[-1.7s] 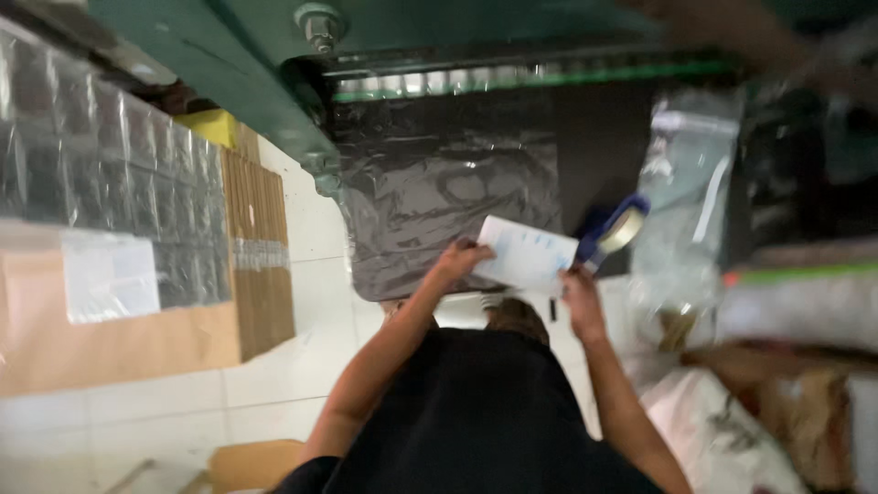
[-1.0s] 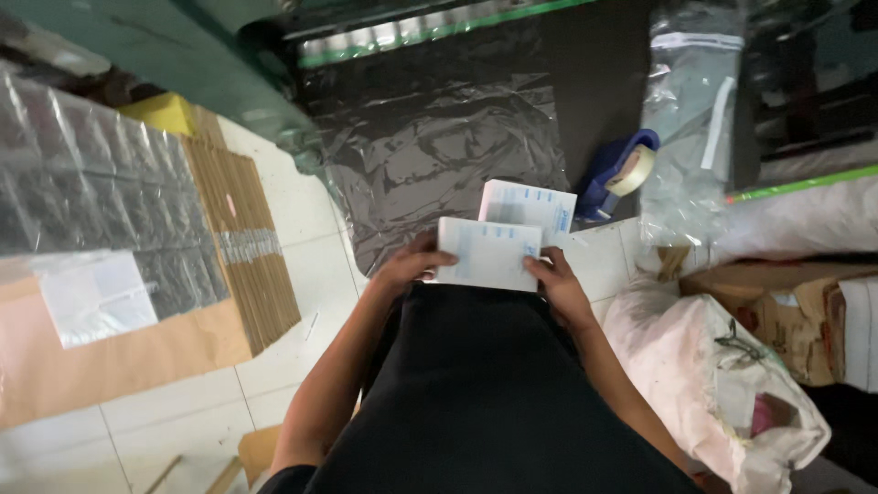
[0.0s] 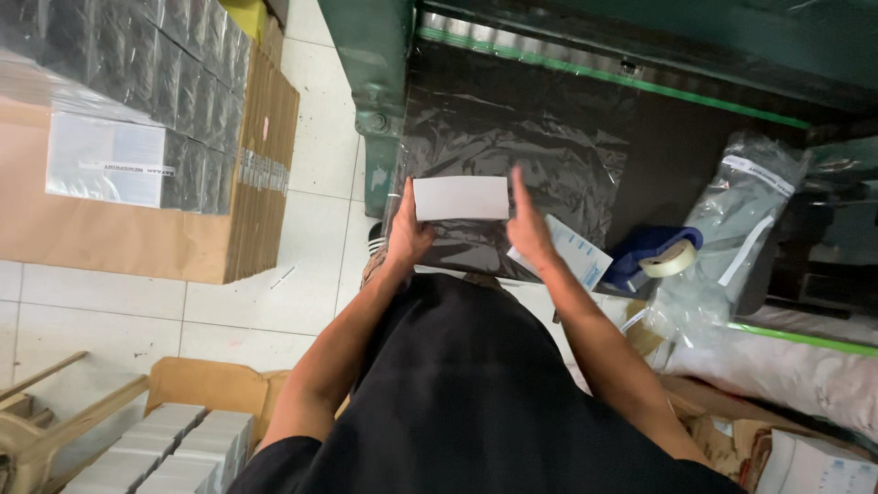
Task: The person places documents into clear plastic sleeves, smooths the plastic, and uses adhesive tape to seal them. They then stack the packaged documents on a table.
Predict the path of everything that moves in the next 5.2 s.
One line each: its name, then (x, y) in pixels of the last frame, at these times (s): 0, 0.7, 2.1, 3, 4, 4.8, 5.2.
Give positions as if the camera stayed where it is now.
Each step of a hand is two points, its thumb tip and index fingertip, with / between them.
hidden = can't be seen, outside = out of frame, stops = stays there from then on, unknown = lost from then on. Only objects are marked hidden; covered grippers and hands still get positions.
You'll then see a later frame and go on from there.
stack of white printed forms: (461, 198) (459, 203) (474, 215) (475, 202) (474, 195) (488, 169) (488, 171)
left hand: (429, 229)/(409, 179) (416, 235)/(382, 185) (480, 220)/(461, 198) (463, 231)/(440, 171) (450, 221)/(442, 173) (474, 172)/(461, 170) (495, 170)/(473, 150)
right hand: (509, 222)/(511, 175) (452, 223)/(449, 179) (480, 221)/(495, 191) (470, 225)/(507, 185) (481, 226)/(505, 198) (496, 168)/(507, 172) (601, 281)/(608, 267)

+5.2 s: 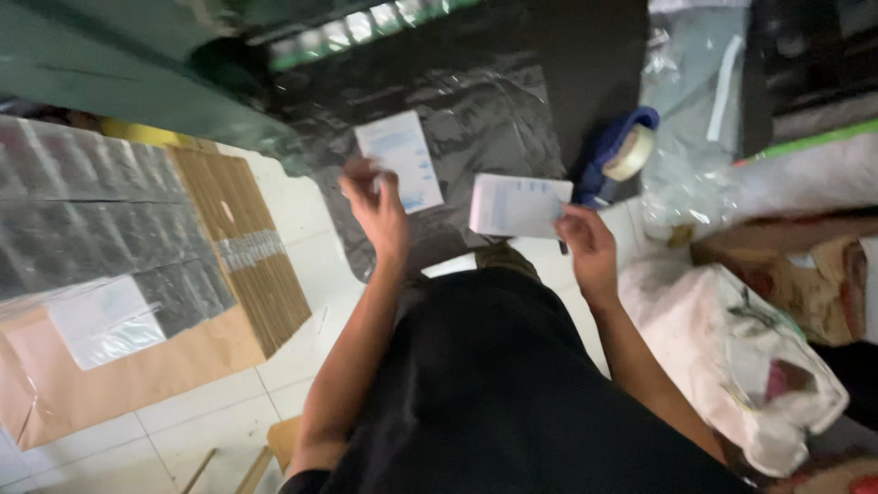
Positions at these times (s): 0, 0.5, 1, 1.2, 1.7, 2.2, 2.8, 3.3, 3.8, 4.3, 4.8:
stack of white printed forms: (521, 207) (516, 211) (528, 242) (529, 248) (511, 215) (512, 211) (506, 209) (525, 228) (518, 238) (522, 215) (521, 212)
left hand: (391, 175)/(360, 168) (493, 233)/(473, 216) (508, 265)/(477, 255) (516, 273)/(493, 256) (497, 251)/(454, 203) (492, 249)/(457, 205) (488, 244)/(458, 204) (534, 242)/(479, 204) (524, 234)/(504, 236) (527, 240)/(493, 192) (520, 240)/(485, 193)
right hand: (553, 222)/(555, 205) (559, 230)/(562, 226) (572, 248)/(576, 239) (566, 254)/(570, 222) (543, 223)/(552, 180) (549, 224)/(555, 187) (511, 245)/(502, 183) (532, 244)/(546, 194) (515, 233)/(536, 215) (528, 228)/(550, 181) (536, 222)/(548, 174)

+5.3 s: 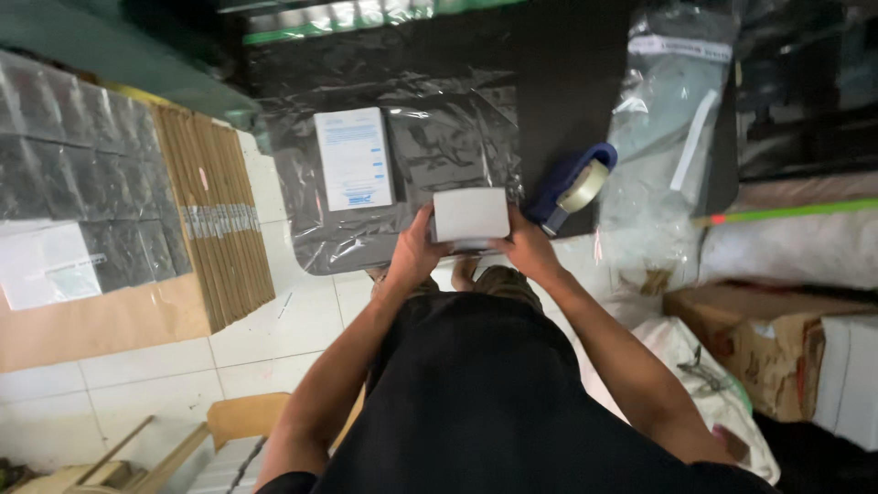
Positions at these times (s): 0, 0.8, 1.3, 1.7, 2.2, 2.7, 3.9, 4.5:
stack of white printed forms: (354, 159) (342, 161) (355, 163) (354, 161) (350, 161) (331, 175) stops
stack of white printed forms: (471, 217) (416, 152) (403, 153) (397, 153) (392, 157) (391, 173) stops
left hand: (445, 247)/(431, 197) (325, 178)/(318, 162) (340, 188)/(330, 165) (339, 184)/(330, 164) (342, 185)/(338, 168) (279, 183)/(306, 184) (296, 287)/(293, 274) (296, 293)/(293, 282)
right hand: (491, 238)/(505, 194) (432, 150)/(448, 142) (417, 147)/(436, 140) (402, 147)/(423, 141) (396, 142)/(439, 147) (442, 154)/(463, 162) (500, 260)/(503, 254) (512, 277)/(514, 277)

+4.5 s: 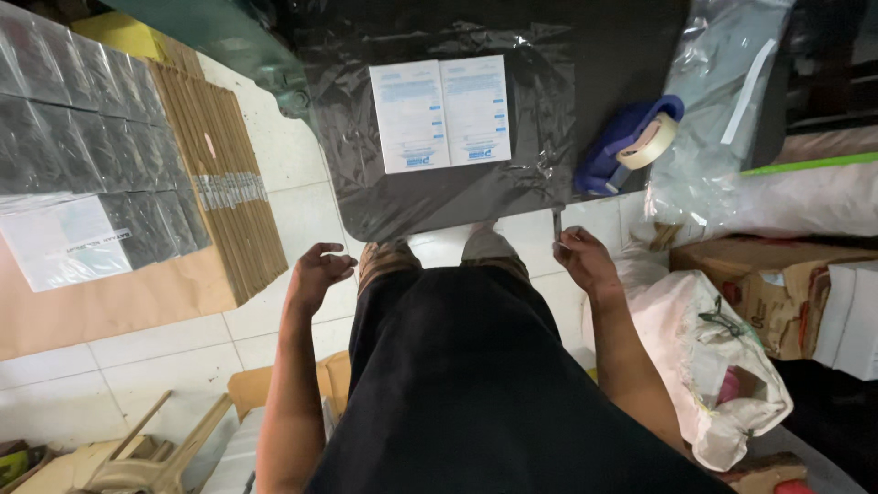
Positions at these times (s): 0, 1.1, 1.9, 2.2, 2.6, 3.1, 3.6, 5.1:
left hand: (351, 260)/(343, 249) (302, 172)/(303, 175) (436, 150)/(426, 106) (435, 143)/(424, 116) (456, 168)/(469, 149) (459, 171)/(471, 143) (461, 179)/(465, 134) (439, 148)/(431, 113)
right hand: (564, 236)/(565, 235) (466, 166)/(471, 158) (456, 131)/(466, 117) (459, 132)/(464, 113) (459, 121)/(460, 103) (558, 195)/(566, 160) (557, 152)/(612, 115) (463, 138)/(451, 91)

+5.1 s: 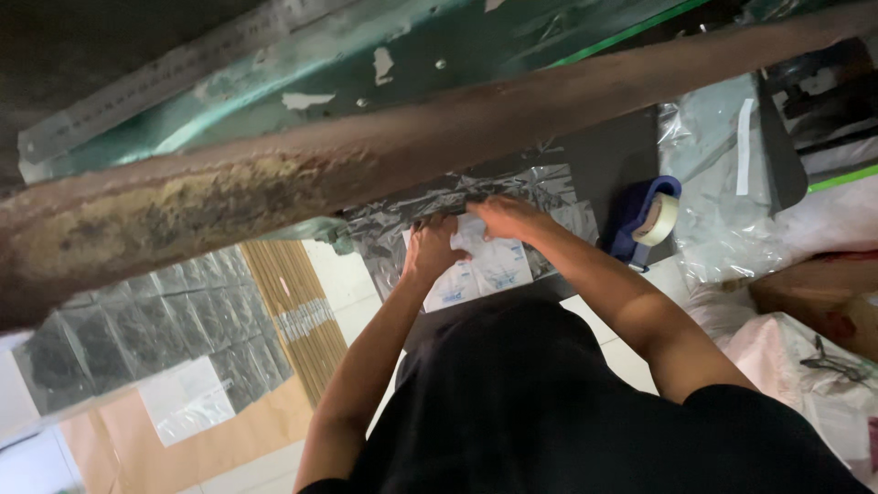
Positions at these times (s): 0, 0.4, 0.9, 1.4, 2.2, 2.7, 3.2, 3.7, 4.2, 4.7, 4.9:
clear plastic sheet: (469, 236) (468, 236) (466, 236) (455, 225) (470, 251) stops
blue tape dispenser: (645, 221) (645, 221) (645, 221) (645, 221) (645, 221) (645, 221) (645, 221) (645, 221) (645, 221) (645, 221) (622, 210)
left hand: (467, 258)/(454, 233) (464, 253)/(452, 234) (474, 265)/(478, 258) (497, 280)/(479, 244) (500, 291)/(473, 254) (421, 277)/(410, 261) (492, 301)/(483, 269) (500, 316)/(488, 275) stops
right hand: (487, 244)/(467, 208) (485, 241)/(472, 213) (481, 237)/(461, 211) (464, 117)/(467, 111) (506, 264)/(494, 247) (509, 263)/(501, 257) (507, 267)/(503, 259) (643, 261)/(652, 255) (640, 277)/(649, 260) (644, 257)/(642, 261) (660, 257)/(663, 262)

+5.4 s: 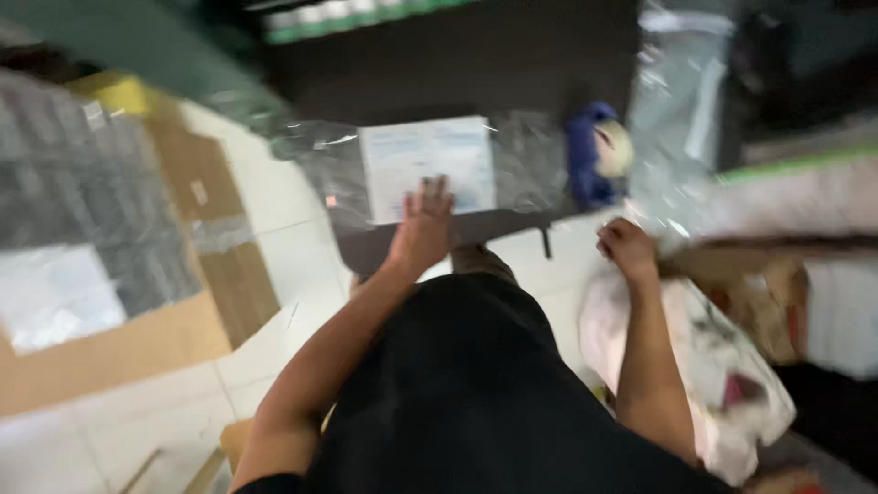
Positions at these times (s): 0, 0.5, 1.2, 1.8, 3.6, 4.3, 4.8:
stack of white printed forms: (394, 173) (394, 173) (394, 173) (394, 173) (403, 207) (437, 237) (437, 237)
stack of white printed forms: (461, 165) (461, 165) (461, 165) (461, 165) (445, 156) (424, 176) (424, 176)
clear plastic sheet: (432, 169) (435, 165) (434, 165) (436, 164) (430, 177) (425, 191) (428, 200)
left hand: (457, 236)/(450, 191) (459, 238)/(457, 192) (471, 250)/(477, 195) (434, 213)/(422, 182) (394, 161)/(378, 159) (371, 141)/(335, 154) (349, 104)/(349, 112)
right hand: (601, 223)/(604, 225) (473, 188)/(495, 150) (637, 185)/(654, 176) (617, 215)/(615, 221) (453, 190)/(463, 196) (449, 173)/(473, 133) (390, 174)/(400, 143)

